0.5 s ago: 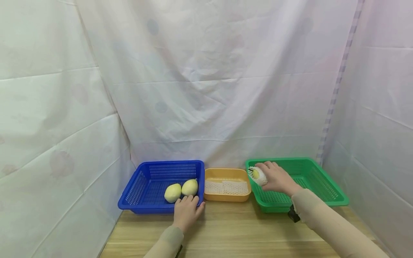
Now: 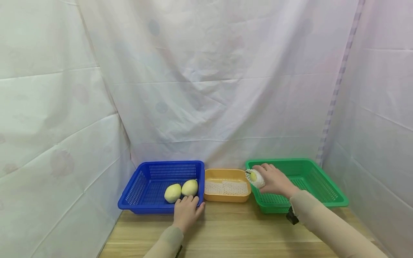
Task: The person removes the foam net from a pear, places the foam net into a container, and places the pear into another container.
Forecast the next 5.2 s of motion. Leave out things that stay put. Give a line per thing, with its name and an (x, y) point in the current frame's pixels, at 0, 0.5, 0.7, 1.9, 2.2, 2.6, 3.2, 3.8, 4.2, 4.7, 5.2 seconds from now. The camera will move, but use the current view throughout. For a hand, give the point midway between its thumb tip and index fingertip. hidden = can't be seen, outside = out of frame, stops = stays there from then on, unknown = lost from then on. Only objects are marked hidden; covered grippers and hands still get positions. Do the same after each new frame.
pale yellow pear: (257, 178) (255, 182) (254, 183) (247, 188) (245, 189) (243, 191) (238, 197) (234, 204) (232, 209) (231, 213) (230, 217)
white foam net: (257, 179) (256, 183) (254, 183) (248, 189) (246, 190) (244, 192) (238, 197) (234, 205) (232, 209) (231, 214) (230, 218)
right hand: (257, 180) (255, 183) (254, 184) (246, 191) (245, 191) (242, 193) (237, 198) (234, 205) (232, 211) (231, 216) (229, 220)

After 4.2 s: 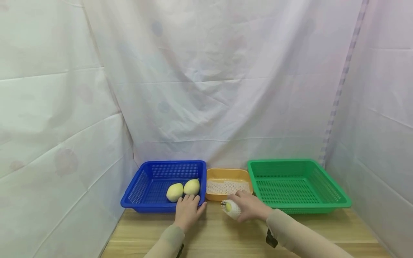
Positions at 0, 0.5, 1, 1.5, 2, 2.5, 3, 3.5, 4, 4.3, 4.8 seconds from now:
pale yellow pear: (233, 209) (232, 213) (231, 217) (231, 218) (231, 219) (231, 219) (231, 219) stops
white foam net: (234, 209) (233, 214) (232, 217) (231, 219) (231, 220) (231, 219) (233, 219) (237, 218) (236, 217) (238, 217) (240, 217)
left hand: (201, 206) (205, 200) (217, 206) (222, 217) (224, 218) (227, 218) (231, 222) (234, 221) (231, 219) stops
right hand: (233, 211) (232, 216) (230, 220) (231, 221) (231, 223) (232, 220) (233, 221) (236, 220) (236, 219) (238, 219) (239, 219)

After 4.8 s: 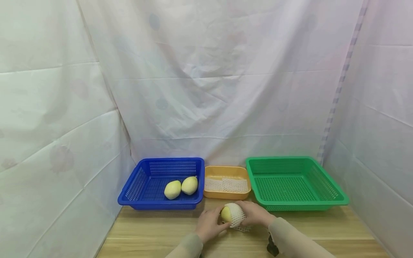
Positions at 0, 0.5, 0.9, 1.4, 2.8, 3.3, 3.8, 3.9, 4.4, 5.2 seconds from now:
pale yellow pear: (230, 214) (231, 214) (231, 214) (230, 214) (217, 218) stops
white foam net: (237, 215) (237, 215) (236, 215) (235, 215) (234, 204) (233, 179) (231, 170) (232, 170) (231, 175) (229, 182)
left hand: (228, 217) (231, 215) (231, 216) (229, 217) (218, 221) stops
right hand: (237, 217) (235, 217) (233, 217) (234, 218) (242, 202) (239, 183) (238, 175) (239, 175) (237, 175) (225, 191)

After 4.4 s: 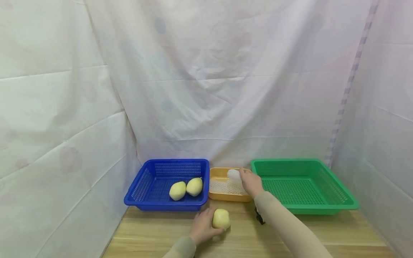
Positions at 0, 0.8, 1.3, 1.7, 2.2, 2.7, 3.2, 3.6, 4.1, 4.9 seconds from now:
pale yellow pear: (221, 219) (221, 218) (221, 218) (221, 218) (221, 218) (221, 218) (225, 216) (223, 209) (216, 192) (194, 185)
left hand: (222, 222) (222, 221) (222, 220) (223, 221) (222, 221) (222, 221) (226, 218) (225, 212) (217, 194) (193, 188)
right hand: (242, 177) (230, 192) (234, 193) (241, 187) (262, 197) (267, 208) stops

